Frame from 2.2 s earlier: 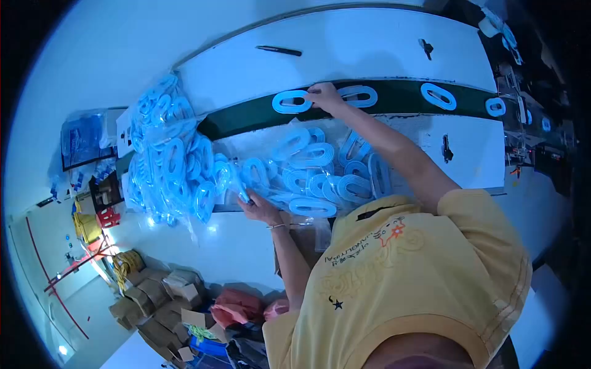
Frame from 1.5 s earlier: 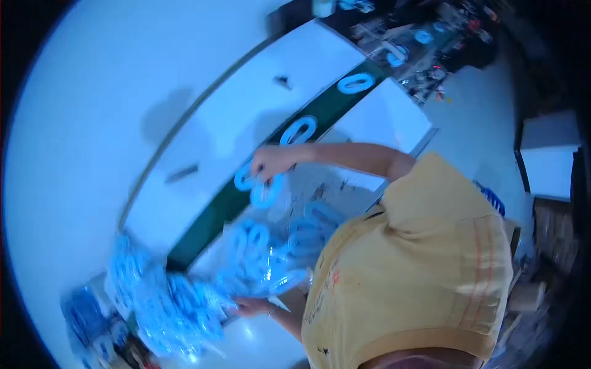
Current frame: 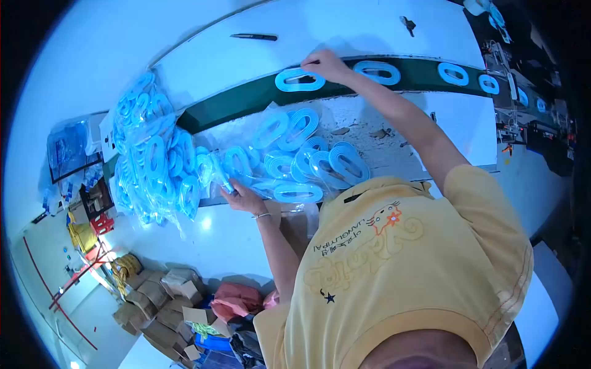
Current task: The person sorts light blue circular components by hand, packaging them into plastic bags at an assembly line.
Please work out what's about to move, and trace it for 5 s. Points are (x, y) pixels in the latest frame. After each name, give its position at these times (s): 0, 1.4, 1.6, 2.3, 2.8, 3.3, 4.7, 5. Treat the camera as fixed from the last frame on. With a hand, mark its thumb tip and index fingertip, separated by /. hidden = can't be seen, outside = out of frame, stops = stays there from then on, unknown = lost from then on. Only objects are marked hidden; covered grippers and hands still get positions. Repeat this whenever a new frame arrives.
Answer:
clear plastic bag: (259, 161) (245, 168) (250, 161) (255, 163) (262, 160) (278, 157) (286, 164) (293, 165)
light blue oval coil: (300, 80) (463, 81) (463, 81) (463, 81) hidden hidden hidden hidden
light blue oval coil: hidden (360, 114) (293, 78) (324, 82) (324, 82) (324, 82) hidden hidden
light blue oval coil: hidden hidden hidden (268, 106) (469, 83) stops
light blue oval coil: hidden hidden hidden (280, 124) (280, 124) (255, 84) (404, 73) (404, 73)
left hand: (231, 181)/(227, 182) (205, 201)/(202, 202) (222, 193)/(215, 194) (237, 175)/(227, 177) (242, 174)/(228, 175) (277, 142)/(264, 132) (258, 145)/(255, 151) (273, 150)/(266, 150)
right hand: (309, 68)/(309, 68) (364, 105)/(359, 99) (307, 74)/(307, 72) (285, 87)/(282, 85) (301, 96)/(299, 91) (279, 75)/(276, 73) (346, 139)/(336, 127) (358, 148)/(353, 138)

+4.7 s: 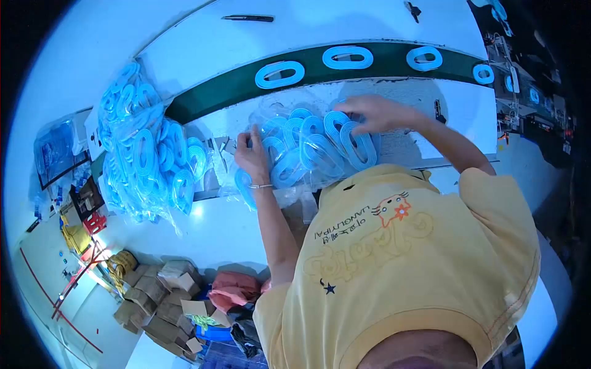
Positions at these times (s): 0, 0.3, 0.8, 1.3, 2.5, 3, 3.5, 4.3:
clear plastic bag: (288, 152) (296, 153) (297, 154) (293, 167) (280, 157) stops
light blue oval coil: (358, 145) (362, 149) (244, 85) (487, 101) (487, 101) (487, 101) (487, 101) hidden
light blue oval coil: hidden hidden hidden (368, 131) (456, 93) stops
light blue oval coil: hidden hidden hidden hidden (367, 118) (292, 69) (500, 86) (500, 86)
light blue oval coil: hidden hidden hidden hidden (342, 146) (342, 146) (346, 152) (467, 76)
left hand: (257, 132)/(253, 140) (274, 138)/(266, 138) (286, 145)/(272, 140) (254, 192)/(254, 193) (241, 163)/(232, 167) stops
right hand: (354, 125)/(343, 111) (367, 134)/(362, 123) (277, 73)/(270, 60) (374, 133)/(370, 106) (377, 117)/(373, 100) (301, 57)/(297, 53) (350, 133)/(337, 125) (349, 88)/(338, 71)

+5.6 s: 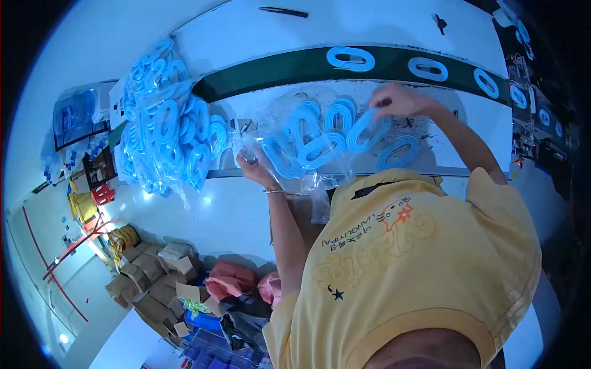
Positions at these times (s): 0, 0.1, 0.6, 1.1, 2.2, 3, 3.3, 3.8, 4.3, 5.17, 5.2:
clear plastic bag: (294, 146) (292, 146) (291, 146) (290, 145) (296, 139) (305, 143) (305, 138) (300, 140) (297, 143) (283, 141) (286, 140)
light blue oval coil: (368, 129) (351, 86) (309, 57) (309, 57) (309, 57) (309, 57) hidden hidden hidden hidden hidden
light blue oval coil: (339, 117) (339, 117) (338, 121) (344, 80) (450, 60) (540, 101) (540, 101) (540, 101) hidden hidden hidden
light blue oval coil: hidden hidden hidden hidden (401, 67) (443, 70) (503, 88) stops
light blue oval coil: (398, 153) (398, 153) (398, 153) (398, 153) (398, 153) (398, 153) (395, 156) (418, 109) (403, 66) (473, 79) (473, 79)
light blue oval coil: (321, 150) (321, 150) (321, 150) (321, 150) (321, 150) (321, 150) (321, 150) (321, 150) (321, 150) (321, 150) (332, 123)
left hand: (255, 147)/(247, 151) (255, 148)/(246, 150) (255, 148)/(246, 151) (253, 148)/(245, 151) (254, 148)/(246, 151) (244, 150)/(241, 149) (254, 148)/(247, 149) (251, 150)/(242, 152) (251, 149)/(244, 150) (228, 166)/(223, 164) (230, 164)/(225, 161)
right hand: (377, 111)/(375, 106) (364, 77)/(364, 75) (343, 107)/(335, 98) (358, 71)/(353, 64) (443, 65)/(441, 57) (433, 78)/(437, 65) (410, 154)/(410, 143) (431, 97)/(433, 97) (392, 83)/(389, 68) (359, 91)/(356, 79) (351, 107)/(345, 92)

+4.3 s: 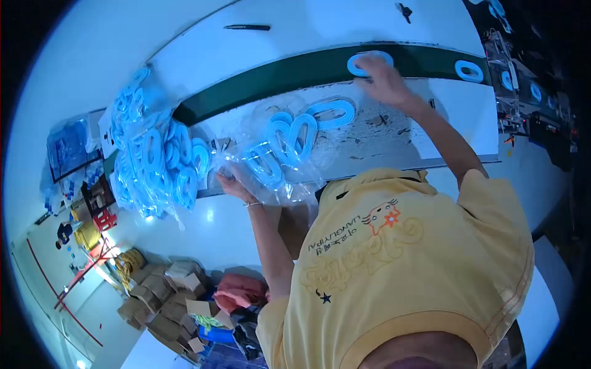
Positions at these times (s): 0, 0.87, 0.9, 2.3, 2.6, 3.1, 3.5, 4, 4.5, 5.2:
clear plastic bag: (272, 157) (259, 157) (261, 156) (251, 160) (222, 189) (215, 194) (226, 235) (294, 225) (294, 214) (294, 214)
light blue oval coil: (369, 63) (445, 63) (445, 63) hidden hidden hidden hidden hidden hidden hidden
light blue oval coil: (301, 137) (301, 137) (304, 133) (346, 104) (346, 104) (346, 104) (346, 104) (346, 104) hidden hidden
light blue oval coil: hidden hidden hidden (254, 194) (244, 176) (252, 157) (334, 71) (300, 73) (483, 80) (483, 80)
light blue oval coil: hidden hidden hidden hidden hidden hidden (339, 54) (389, 62) stops
light blue oval coil: hidden hidden hidden hidden hidden (294, 141) (294, 141) (294, 141) (294, 141) (302, 156)
light blue oval coil: hidden hidden hidden hidden hidden (273, 122) (273, 122) (273, 122) (266, 130) (417, 69)
left hand: (233, 167)/(226, 168) (214, 185)/(209, 184) (215, 183)/(211, 181) (228, 171)/(220, 173) (195, 197)/(194, 197) (194, 237)/(195, 237) (220, 249)/(222, 253) (276, 241)/(276, 251) (257, 177)/(246, 175) (286, 128)/(271, 121)
right hand: (359, 83)/(353, 68) (327, 96)/(323, 85) (321, 113)/(313, 99) (287, 143)/(268, 138) (281, 153)/(265, 137) (283, 147)/(271, 133) (359, 61)/(354, 54) (324, 53)/(322, 52) (300, 127)/(286, 121) (315, 152)/(301, 138)

